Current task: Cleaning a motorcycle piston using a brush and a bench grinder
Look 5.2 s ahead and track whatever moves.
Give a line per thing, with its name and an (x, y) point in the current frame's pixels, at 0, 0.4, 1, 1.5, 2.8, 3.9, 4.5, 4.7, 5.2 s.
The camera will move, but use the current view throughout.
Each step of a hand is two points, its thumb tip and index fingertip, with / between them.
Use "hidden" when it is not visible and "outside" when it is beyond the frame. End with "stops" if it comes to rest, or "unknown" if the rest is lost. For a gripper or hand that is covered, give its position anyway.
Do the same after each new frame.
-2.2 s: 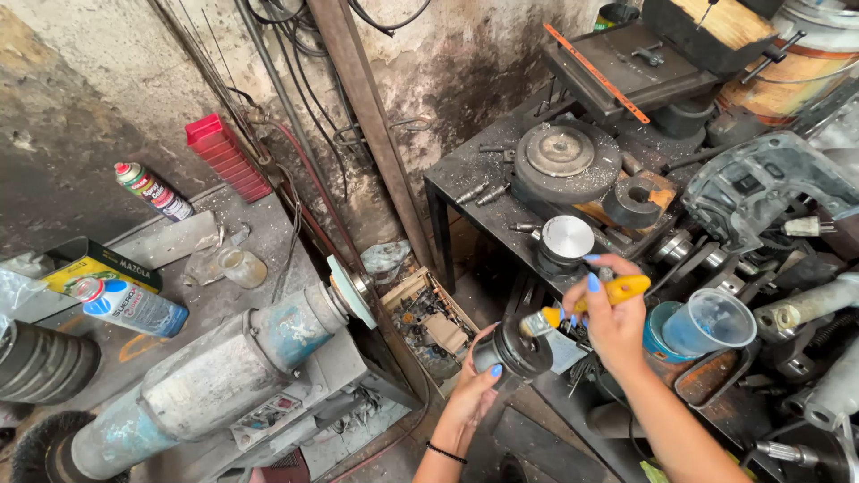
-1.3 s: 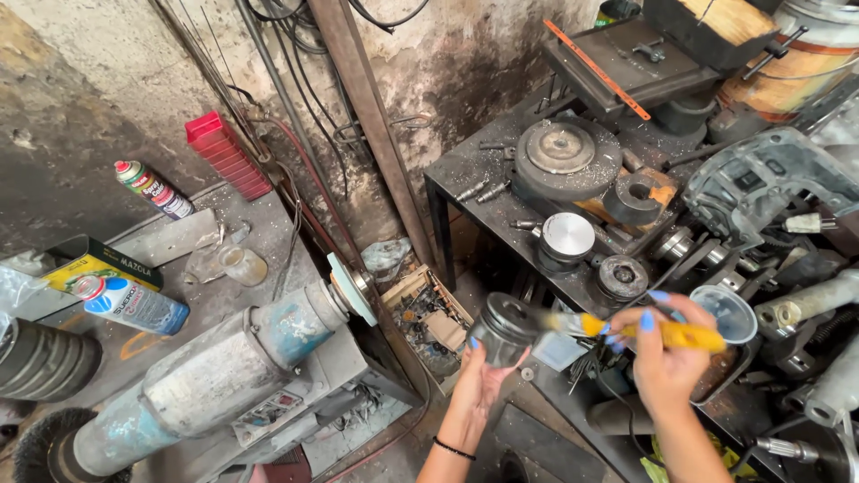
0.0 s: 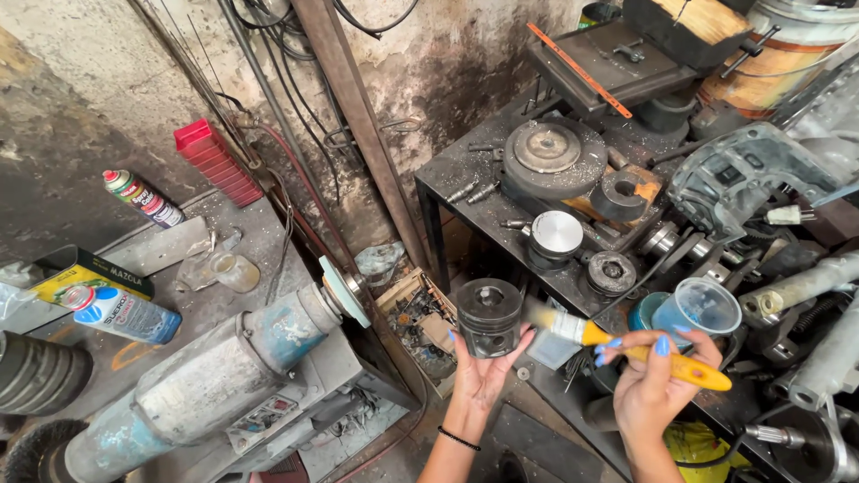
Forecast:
dark metal piston: (489, 317) (482, 317) (505, 334) (517, 341) (534, 346) (568, 244) (579, 135) (576, 119) (592, 148)
yellow-handled paintbrush: (628, 347) (609, 370) (633, 306) (611, 253) (556, 261) (656, 310) (711, 186) (684, 176) (647, 90)
left hand: (455, 334)/(494, 308) (446, 339)/(497, 297) (474, 355)/(512, 312) (516, 369)/(507, 317) (550, 377)/(476, 302) (539, 263)/(553, 260) (545, 132)/(594, 128) (542, 113)/(593, 115) (549, 133)/(594, 142)
right hand: (662, 342)/(682, 338) (636, 354)/(654, 347) (671, 272)/(682, 251) (611, 231)/(619, 212) (555, 232)/(551, 207) (682, 323)/(696, 328) (756, 187)/(787, 190) (723, 167)/(755, 169) (597, 141)/(629, 40)

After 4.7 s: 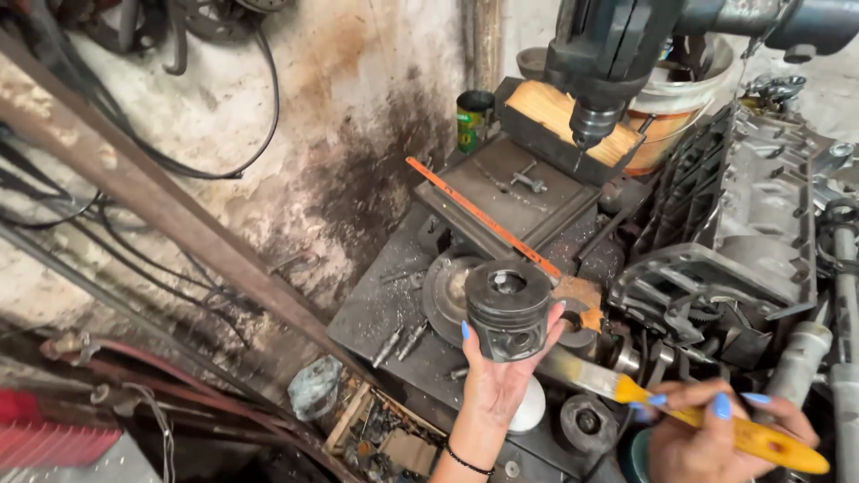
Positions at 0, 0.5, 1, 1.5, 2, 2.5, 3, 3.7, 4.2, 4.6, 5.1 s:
dark metal piston: (507, 309) (530, 310) (467, 142) (479, 154) (497, 168) (506, 164) stops
yellow-handled paintbrush: (676, 408) (587, 286) (488, 125) (492, 133) (510, 154) (538, 247) (531, 332) (570, 373) (481, 334) (486, 332) (582, 356)
small steel injector nozzle: (388, 347) (388, 347) (388, 347) (388, 347) (388, 347) (388, 347) (394, 335) (396, 325) (411, 320) (406, 318) (556, 206)
left hand: (465, 324)/(523, 290) (476, 310)/(528, 297) (390, 142)/(441, 130) (395, 178)/(398, 168) (411, 189)/(415, 177) (367, 248)/(371, 236) (405, 340)/(388, 332) (388, 317)/(407, 314) (400, 305)/(423, 302) (394, 302)/(421, 301) (539, 225)/(546, 210)
right hand: (724, 400)/(765, 401) (546, 355)/(544, 221) (441, 162)/(492, 92) (456, 163)/(510, 127) (486, 191)/(520, 133) (533, 209)/(524, 210) (529, 317)/(523, 323) (584, 372)/(563, 378) (488, 311)/(476, 326) (495, 319)/(489, 339) (642, 395)/(624, 398)

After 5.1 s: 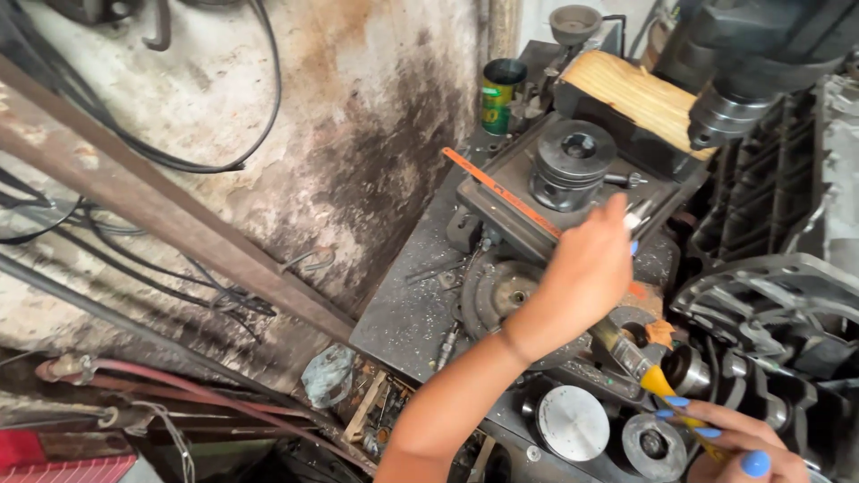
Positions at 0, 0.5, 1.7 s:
yellow-handled paintbrush: (667, 393) (686, 397) (528, 355)
small steel injector nozzle: (447, 347) (447, 347) (450, 330)
left hand: (613, 236)/(622, 218) (641, 210)/(646, 204) (442, 369)/(439, 339)
right hand: (756, 451)/(722, 446) (765, 462)/(727, 441) (534, 348)/(523, 354)

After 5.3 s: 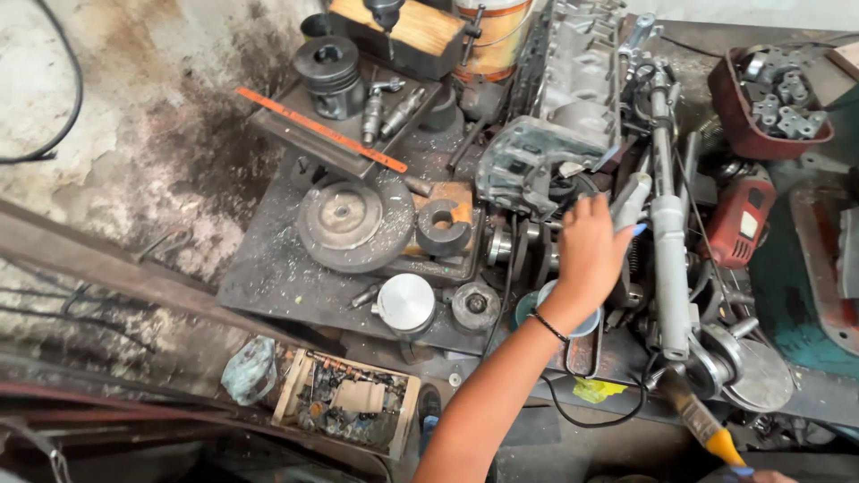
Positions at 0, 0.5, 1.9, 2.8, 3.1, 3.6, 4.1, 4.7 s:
yellow-handled paintbrush: hidden (600, 350) (285, 263) (328, 267) (246, 246) (241, 256) (271, 275) (198, 275)
left hand: (631, 232)/(605, 207) (465, 331)/(470, 319) (291, 262)/(292, 264) (250, 281)/(241, 268) (196, 276)/(192, 268) (185, 288)/(186, 280) (179, 292)/(181, 283) (182, 297)/(181, 287)

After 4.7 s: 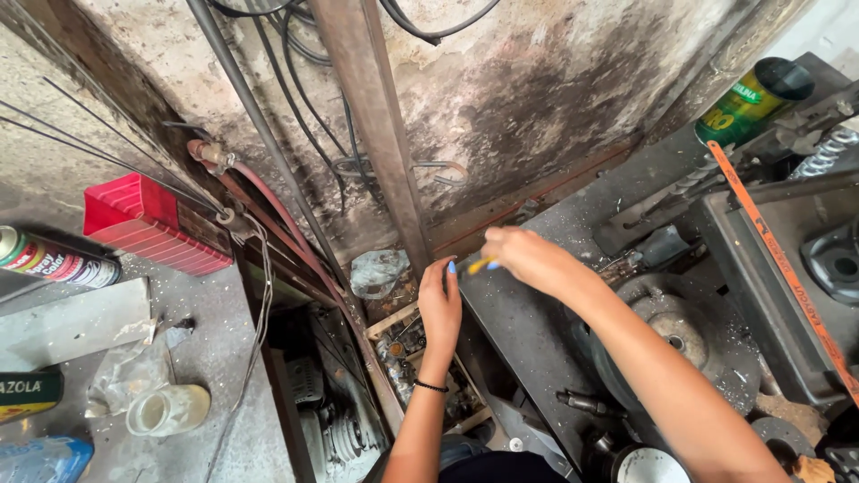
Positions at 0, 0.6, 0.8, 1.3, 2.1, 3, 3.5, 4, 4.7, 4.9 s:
yellow-handled paintbrush: (479, 266) (538, 265) (549, 290) (530, 328) (544, 219) (565, 219) (538, 182) (549, 198) (543, 219) (540, 220)
left hand: (449, 269)/(453, 257) (458, 269)/(460, 258) (463, 268)/(466, 255) (451, 266)/(453, 254) (491, 248)/(502, 245) (563, 220)/(573, 226) (559, 202)/(555, 211) (561, 213)/(574, 223) (553, 227)/(551, 231) (545, 227)/(542, 233)
right hand: (506, 269)/(501, 279) (545, 259)/(540, 267) (552, 269)/(546, 276) (531, 303)/(519, 310) (543, 230)/(550, 224) (582, 397)/(575, 394) unknown

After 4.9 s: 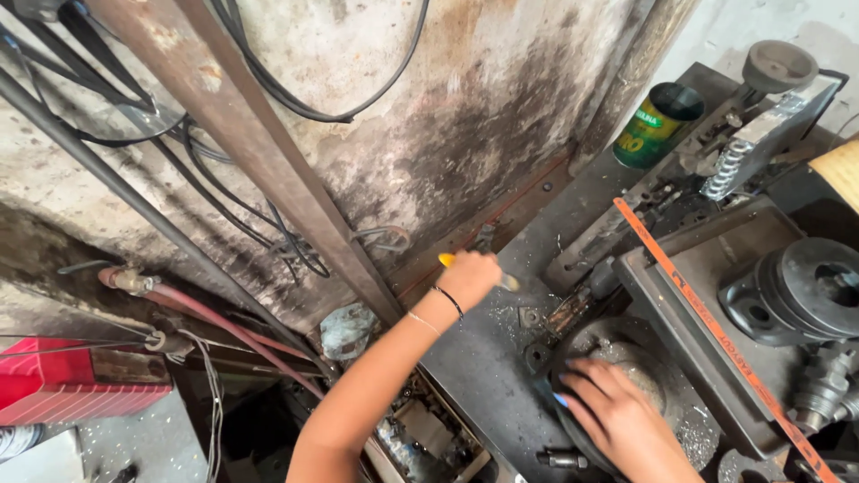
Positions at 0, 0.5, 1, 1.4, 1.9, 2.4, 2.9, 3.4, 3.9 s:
yellow-handled paintbrush: (478, 271) (469, 305) (471, 309) (437, 294) (440, 337) (411, 306) (384, 285) (435, 252) (485, 205)
left hand: (484, 278)/(483, 284) (481, 317)/(474, 321) (481, 317)/(481, 327) (444, 301)/(447, 308) (439, 337)/(446, 350) (451, 332)/(418, 316) (410, 291)/(409, 286) (441, 253)/(443, 254) (494, 208)/(495, 209)
right hand: (561, 405)/(561, 381) (548, 351)/(550, 331) (541, 341)/(542, 327) (536, 347)/(537, 333) (555, 347)/(556, 334) (559, 359)/(559, 339) (562, 370)/(565, 351) (559, 386)/(559, 366) (557, 399)/(560, 375)

